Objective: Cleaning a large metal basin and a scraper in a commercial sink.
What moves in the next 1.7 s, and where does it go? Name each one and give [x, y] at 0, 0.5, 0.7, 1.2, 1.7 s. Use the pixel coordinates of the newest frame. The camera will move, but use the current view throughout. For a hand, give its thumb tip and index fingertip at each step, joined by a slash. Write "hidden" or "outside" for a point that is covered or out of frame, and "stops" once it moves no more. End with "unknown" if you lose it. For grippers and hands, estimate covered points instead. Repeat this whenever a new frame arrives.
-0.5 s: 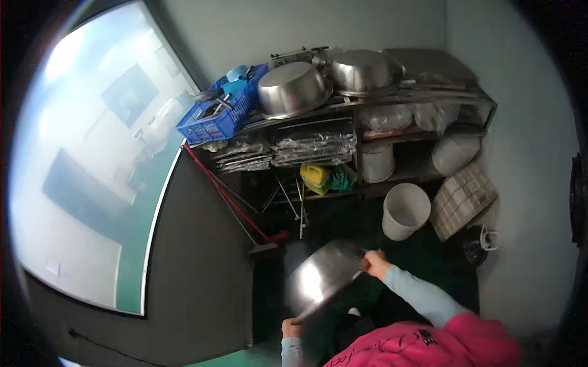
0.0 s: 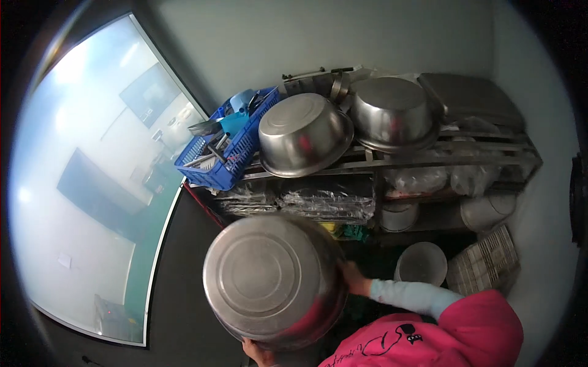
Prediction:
large steel basin: [274, 280] [237, 254] [233, 154] [325, 119] [316, 129]
left hand: [247, 335]/[250, 328] [201, 323]/[196, 316] [187, 234]/[184, 230] [266, 143]/[268, 146] [280, 213]/[280, 212]
right hand: [338, 263]/[331, 266] [302, 231]/[296, 232] [316, 156]/[313, 147] [379, 127]/[381, 126] [359, 117]/[361, 120]

